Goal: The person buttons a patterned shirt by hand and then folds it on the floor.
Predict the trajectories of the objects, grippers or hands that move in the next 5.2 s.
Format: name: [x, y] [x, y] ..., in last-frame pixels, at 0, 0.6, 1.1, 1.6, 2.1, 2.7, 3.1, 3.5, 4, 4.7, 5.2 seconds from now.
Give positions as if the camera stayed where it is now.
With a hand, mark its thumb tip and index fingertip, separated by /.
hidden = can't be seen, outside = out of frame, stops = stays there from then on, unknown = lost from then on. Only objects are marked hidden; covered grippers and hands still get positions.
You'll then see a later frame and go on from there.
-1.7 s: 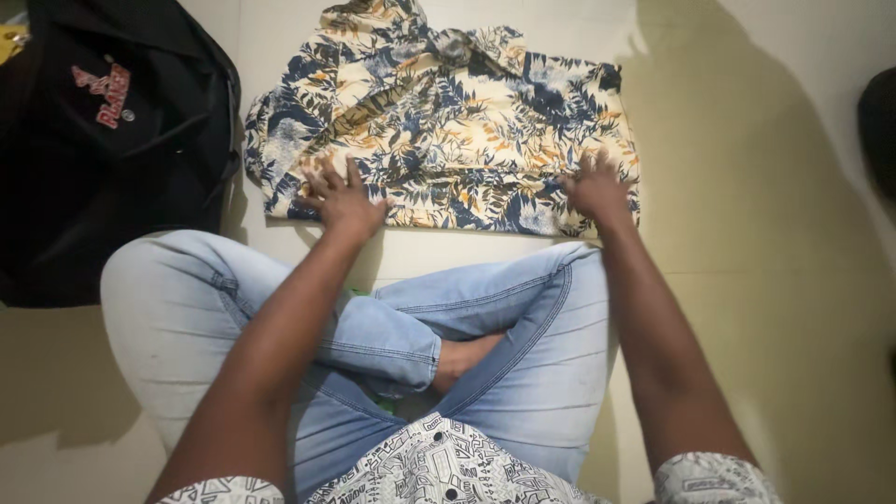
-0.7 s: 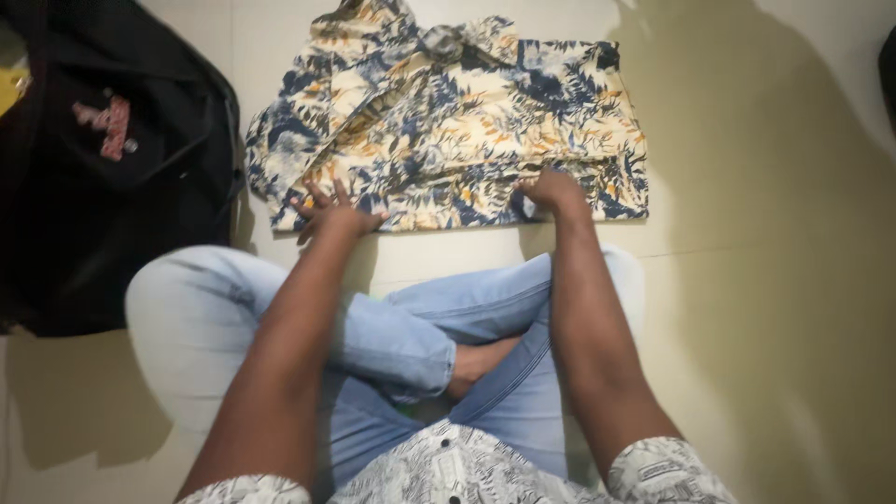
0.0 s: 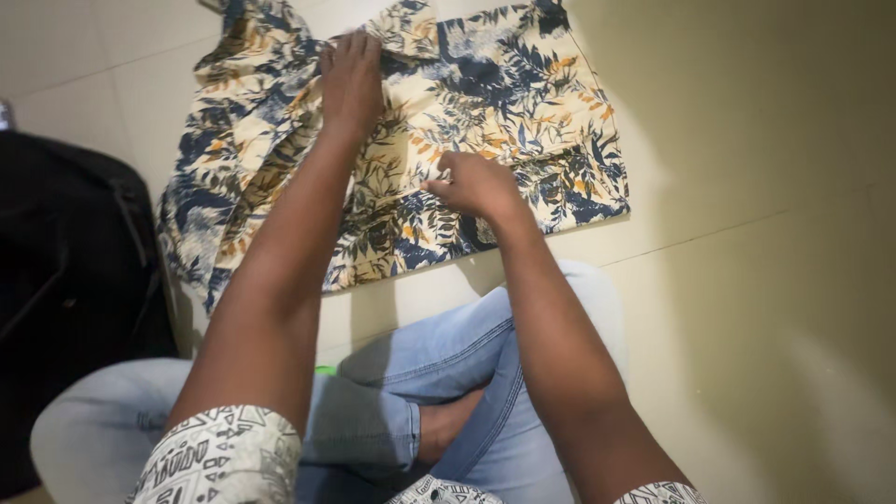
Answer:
leaf-patterned cream and navy shirt: [399, 147] [387, 138] [364, 157] [353, 160] [353, 153] [340, 150] [355, 140] [361, 132] [349, 152] [341, 145] [352, 168]
left hand: [366, 70]/[372, 35] [381, 54]/[395, 33] [269, 273]/[239, 219] [263, 252]/[267, 195] [270, 263]/[262, 247] [275, 211]/[250, 188] [273, 162]/[257, 157] [319, 228]/[276, 196] [268, 231]/[212, 207] [310, 231]/[257, 196] [322, 198]/[286, 154]
right hand: [424, 186]/[444, 168] [422, 111]/[496, 39] [482, 105]/[506, 86] [515, 98]/[517, 97] [569, 150]/[573, 131] [561, 150]/[574, 131] [527, 167]/[555, 164] [512, 187]/[547, 171] [503, 180]/[542, 171] [506, 187]/[540, 172] [360, 207]/[356, 156]

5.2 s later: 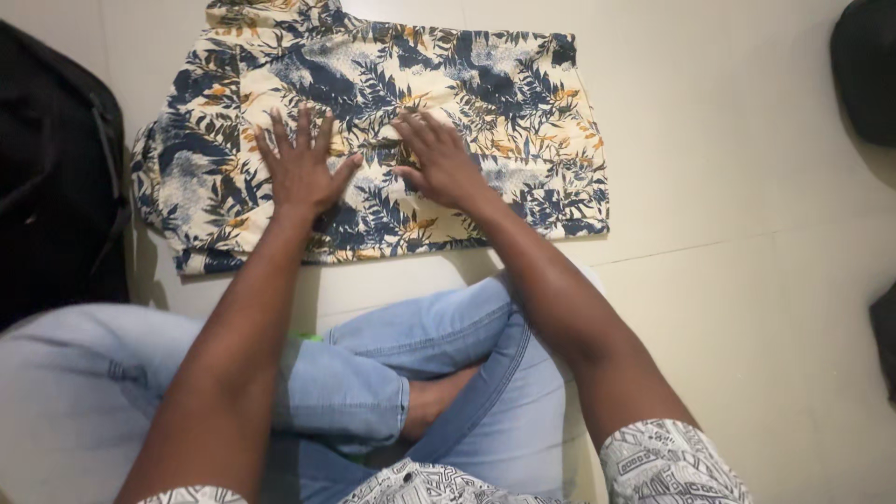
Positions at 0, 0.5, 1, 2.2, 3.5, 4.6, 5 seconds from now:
leaf-patterned cream and navy shirt: [381, 143] [381, 143] [386, 138] [388, 136] [386, 140] [401, 180] [395, 185]
left hand: [361, 158]/[330, 113] [366, 158]/[329, 105] [364, 157]/[329, 106] [366, 156]/[332, 107] [288, 165]/[251, 121] [332, 219]/[292, 186] [373, 242]/[343, 200]
right hand: [398, 171]/[402, 121] [564, 59]/[582, 41] [562, 52]/[576, 42] [552, 51]/[566, 27] [563, 145]/[573, 109] [531, 225]/[533, 185] [407, 242]/[404, 190]

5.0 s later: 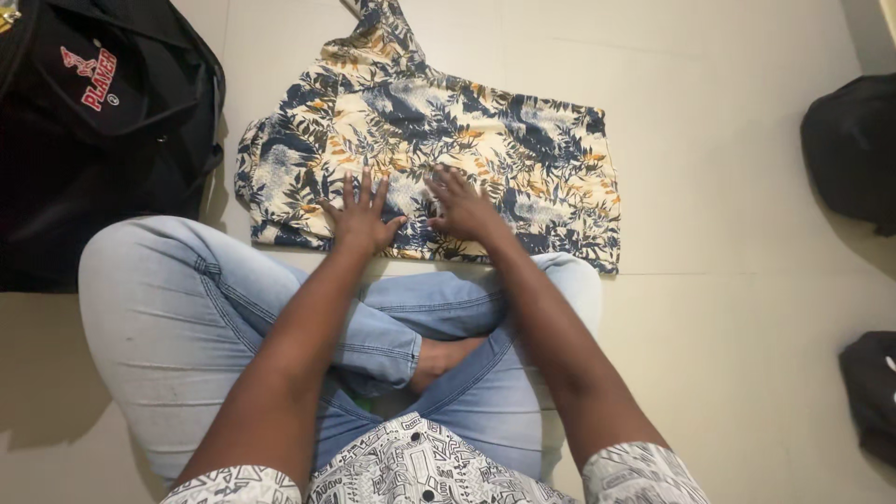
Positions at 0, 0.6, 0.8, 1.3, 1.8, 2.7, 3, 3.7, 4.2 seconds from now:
leaf-patterned cream and navy shirt: [431, 171] [435, 166] [428, 158] [453, 146] [442, 138] [439, 186] [429, 180] stops
left hand: [404, 217]/[384, 177] [399, 226]/[380, 179] [389, 190]/[365, 151] [368, 69]/[355, 53] [318, 7]/outside [309, 94]/[310, 112] [292, 108]/[302, 84] [282, 141]/[296, 115] [425, 168]/[421, 132]
right hand: [433, 223]/[437, 179] [464, 203]/[474, 171] [516, 143]/[524, 132] [604, 76]/[608, 71] [605, 72]/[604, 67] [597, 187]/[596, 178] [595, 171]/[596, 165] [589, 190]/[589, 187] [510, 157]/[516, 125]

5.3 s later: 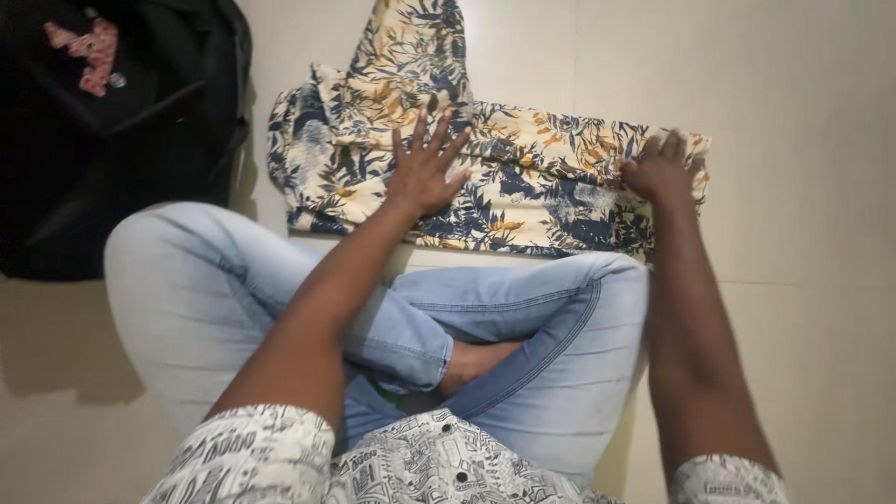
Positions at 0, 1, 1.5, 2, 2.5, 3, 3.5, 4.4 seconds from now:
leaf-patterned cream and navy shirt: [483, 175] [479, 174] [468, 152] [497, 151] [487, 162] [481, 162] [474, 167] [469, 161]
left hand: [469, 174]/[467, 130] [343, 125]/[321, 117] [398, 112]/[373, 77] [408, 94]/[389, 64] [348, 178]/[335, 171] [344, 174]/[339, 163] [392, 159]/[382, 162] [369, 163]/[365, 148]
right hand: [620, 157]/[652, 131] [515, 163]/[517, 160] [559, 112]/[579, 75] [624, 89]/[645, 72] [457, 197]/[456, 173] [451, 178]/[452, 167] [446, 138]/[444, 134] [428, 153]/[427, 142]

